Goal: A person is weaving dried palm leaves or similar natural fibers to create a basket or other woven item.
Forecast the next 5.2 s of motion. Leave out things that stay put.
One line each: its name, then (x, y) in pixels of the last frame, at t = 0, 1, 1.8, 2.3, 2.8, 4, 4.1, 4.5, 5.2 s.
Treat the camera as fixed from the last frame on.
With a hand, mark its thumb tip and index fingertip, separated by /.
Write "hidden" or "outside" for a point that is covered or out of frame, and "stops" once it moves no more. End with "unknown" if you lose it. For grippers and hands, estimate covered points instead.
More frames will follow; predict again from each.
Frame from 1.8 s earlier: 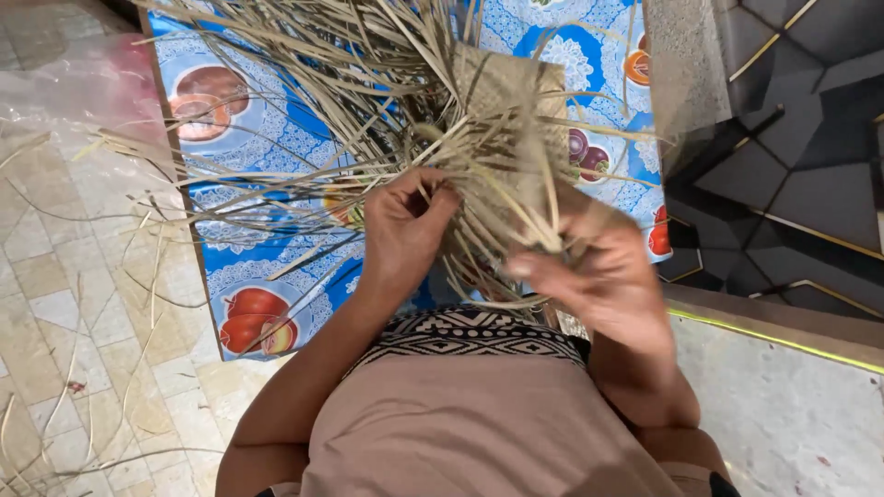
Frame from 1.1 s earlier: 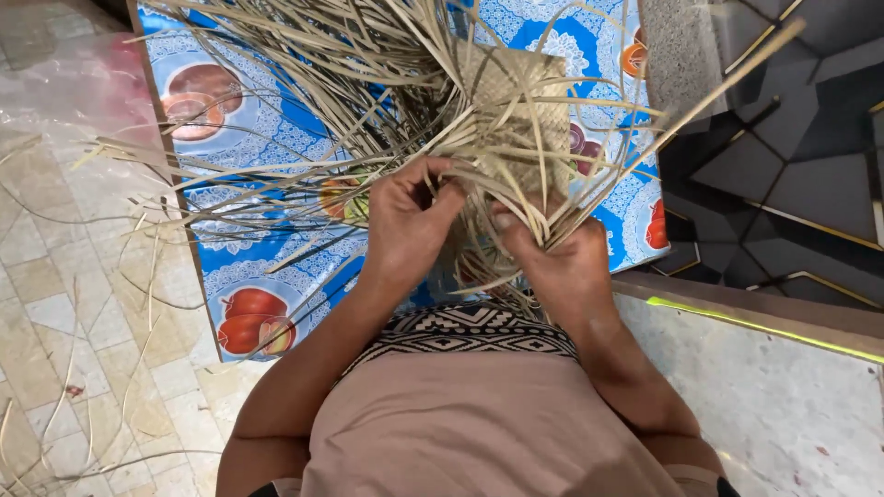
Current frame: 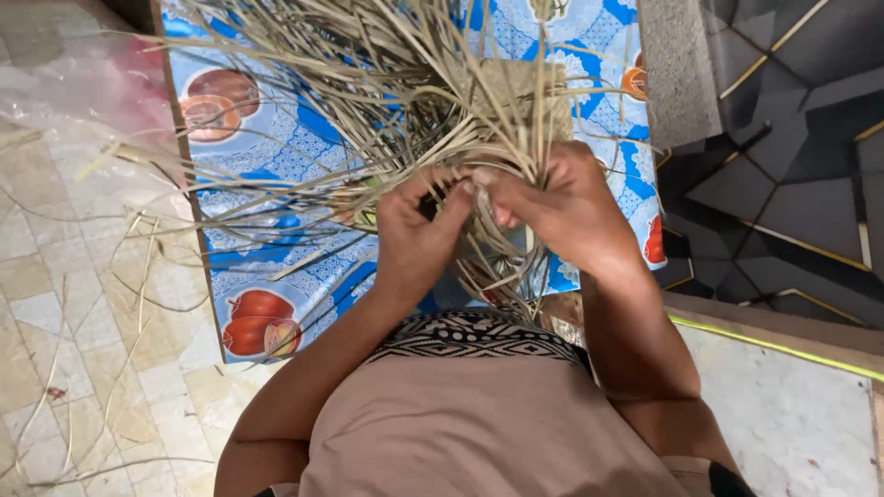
partly woven palm-leaf basket: (500, 127) (528, 107) (492, 86) (483, 63) (513, 64) (503, 79) (505, 80) (513, 98) (520, 100)
left hand: (468, 183)/(471, 175) (494, 134)/(503, 135) outside/(386, 13) (223, 111)/(236, 135) (472, 136)/(446, 115) (477, 127)/(451, 81) (472, 123)/(434, 63) (480, 128)/(454, 73) (484, 120)/(461, 62)
right hand: (487, 179)/(477, 190) outside (528, 227)/(533, 213) (529, 221)/(533, 196) (628, 64)/(621, 22) (476, 128)/(482, 117) (476, 130)/(481, 123) (395, 230)/(402, 181) (304, 432)/(261, 424)

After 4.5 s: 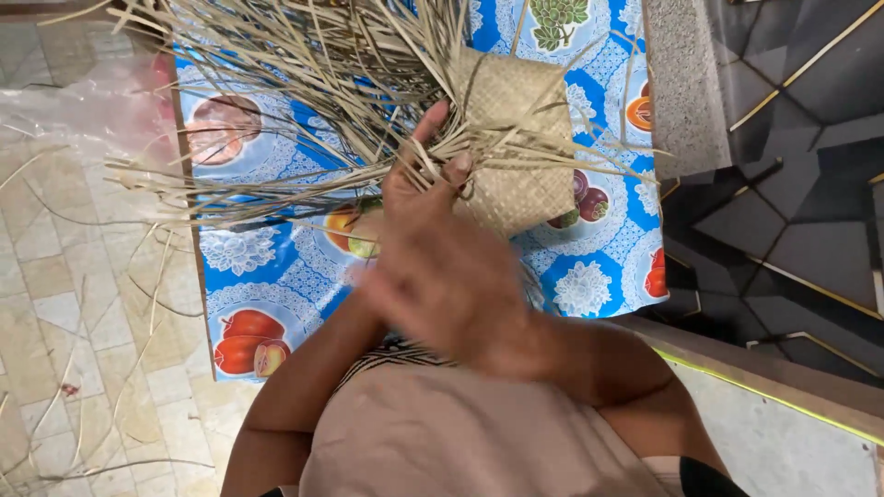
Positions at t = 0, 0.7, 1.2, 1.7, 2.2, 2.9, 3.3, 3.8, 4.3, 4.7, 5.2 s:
partly woven palm-leaf basket: (500, 135) (506, 138) (493, 144) (489, 150) (473, 148) (485, 148) (481, 145) (490, 138) (489, 135) (488, 135) (496, 134)
left hand: (465, 164)/(443, 108) (468, 158)/(448, 99) (422, 290)/(426, 290) (438, 204)/(435, 231) (421, 220)/(435, 224) (424, 218)/(433, 234) (431, 197)/(441, 215) (464, 175)/(469, 189) (469, 180)/(486, 171) (470, 183)/(482, 190) (469, 183)/(480, 177)
right hand: (364, 271)/(370, 225) (260, 472)/(220, 460) (499, 135)/(500, 122) (468, 179)/(454, 151) (454, 176)/(450, 177) (508, 242)/(501, 205) (486, 241)/(466, 218) (510, 188)/(490, 180) (480, 167)/(479, 152) (470, 164)/(470, 159) (484, 139)/(493, 140)

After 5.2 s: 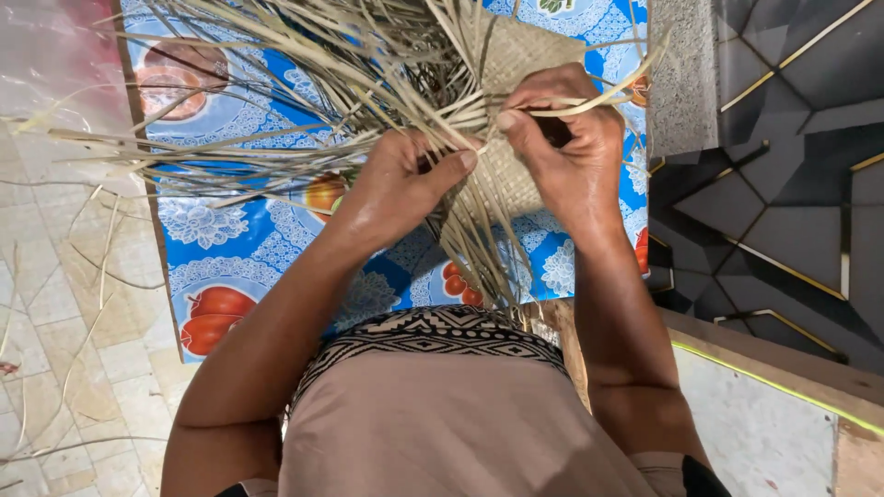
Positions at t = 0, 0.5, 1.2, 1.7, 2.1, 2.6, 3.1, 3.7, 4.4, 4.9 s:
left hand: (475, 160)/(485, 154) (436, 182)/(442, 191) (430, 185)/(443, 197) (453, 190)/(467, 198) (441, 187)/(457, 187) (454, 182)/(465, 173) (454, 183)/(466, 177) (446, 173)/(457, 169) (448, 159)/(450, 157) (474, 175)/(473, 164)
right hand: (498, 112)/(506, 114) (516, 131)/(518, 117) (512, 209)/(526, 175) (471, 202)/(464, 192) (461, 178)/(453, 168) (464, 172)/(461, 167) (460, 168)/(463, 168) (450, 143)/(439, 145) (451, 220)/(444, 200) (469, 155)/(459, 143)

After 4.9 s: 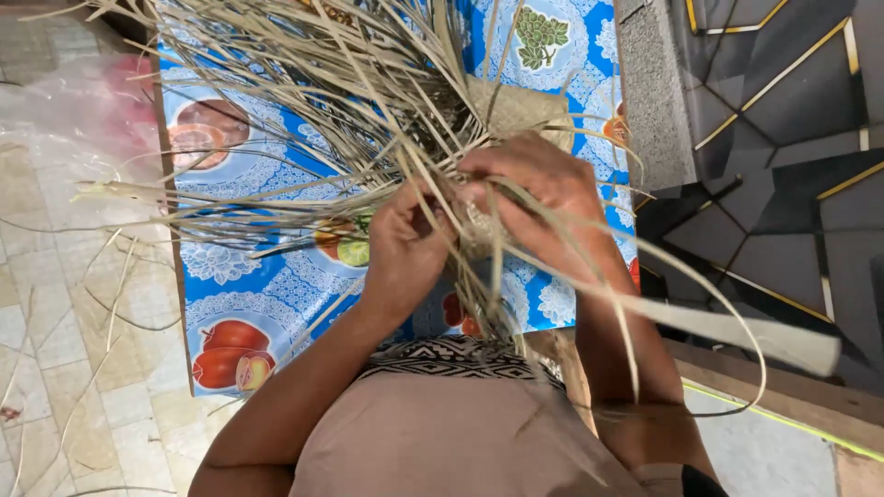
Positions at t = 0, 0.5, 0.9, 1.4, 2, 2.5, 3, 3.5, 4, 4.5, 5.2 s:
partly woven palm-leaf basket: (503, 138) (506, 149) (502, 142) (503, 152) (501, 144) (491, 129) (483, 136) (488, 136) (488, 136) (485, 139) (494, 143)
left hand: (470, 205)/(468, 195) (454, 199)/(455, 208) (465, 214)/(467, 208) (457, 200)/(466, 205) (460, 208)/(458, 189) (454, 205)/(454, 196) (450, 195)/(441, 180) (450, 191)/(450, 182) (454, 182)/(443, 180) (448, 173)/(454, 184) (458, 167)/(450, 179)
right hand: (463, 186)/(454, 176) (465, 238)/(460, 225) (472, 185)/(464, 177) (466, 231)/(464, 231) (479, 203)/(469, 192) (462, 196)/(444, 194) (503, 160)/(492, 163) (473, 176)/(483, 161) (468, 178)/(461, 163) (450, 169)/(461, 160) (423, 267)/(431, 244)

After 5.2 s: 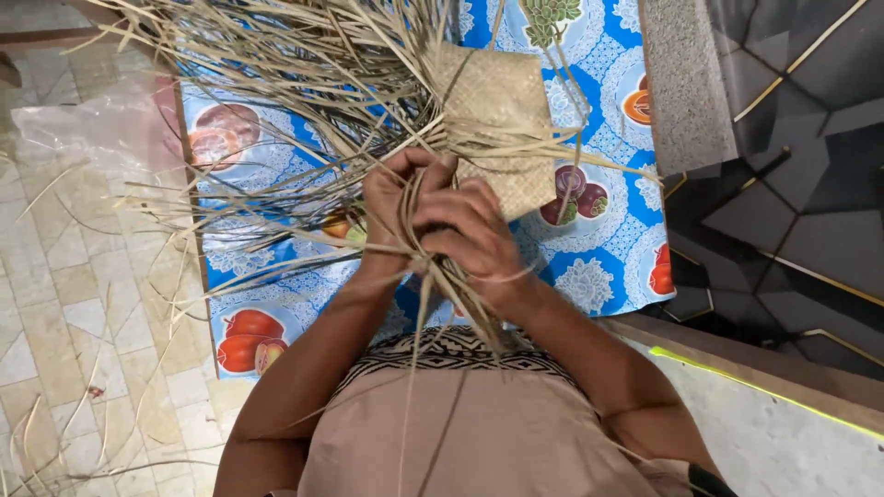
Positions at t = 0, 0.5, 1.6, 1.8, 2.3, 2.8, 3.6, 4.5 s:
partly woven palm-leaf basket: (481, 127) (449, 122) (474, 122) (517, 172) (536, 196) (546, 190) (537, 181) (561, 198)
left hand: (452, 156)/(445, 168) (260, 64)/(254, 83) (397, 169)/(390, 120) (438, 123)/(436, 84) (457, 180)/(467, 136) (487, 214)/(484, 245) (501, 214)/(485, 178) (510, 236)/(486, 180)
right hand: (408, 257)/(414, 233) (604, 224)/(611, 236) unknown

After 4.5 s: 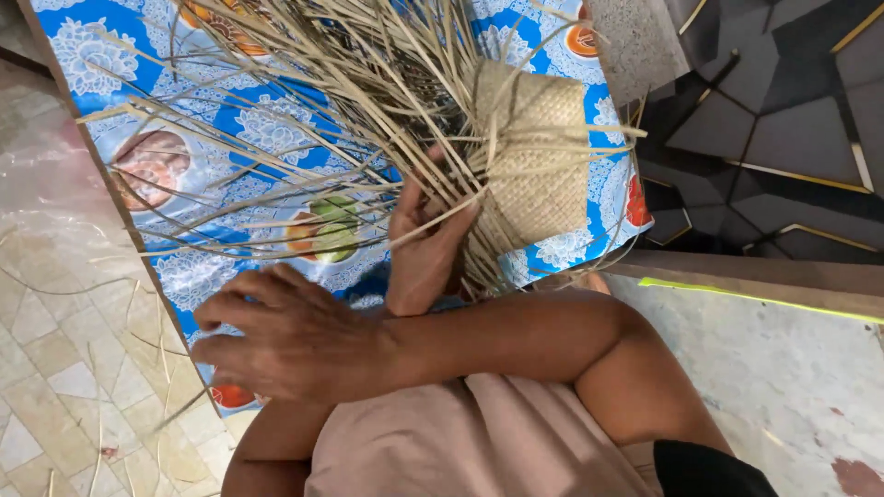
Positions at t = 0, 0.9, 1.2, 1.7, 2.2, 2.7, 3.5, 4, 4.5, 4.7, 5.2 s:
partly woven palm-leaf basket: (517, 155) (510, 140) (503, 138) (509, 142) (503, 132) (504, 130) (505, 136) (501, 120) (509, 131) stops
left hand: (474, 206)/(436, 152) (437, 200)/(437, 218) (425, 204)/(435, 216) (450, 208)/(460, 215) (452, 205)/(466, 207) (454, 211)/(468, 199) (449, 201)/(461, 191) (438, 181)/(441, 176) (453, 184)/(458, 186) (465, 193)/(470, 195) (458, 188)/(454, 188)
right hand: (210, 367)/(220, 356) (519, 214)/(513, 192) (507, 234)/(500, 203) (480, 238)/(463, 220) (454, 196)/(454, 183) (455, 193)/(461, 187) (457, 228)/(451, 225) (450, 164)/(444, 143) (459, 213)/(447, 208) (456, 165)/(427, 159) (476, 201)/(466, 193)

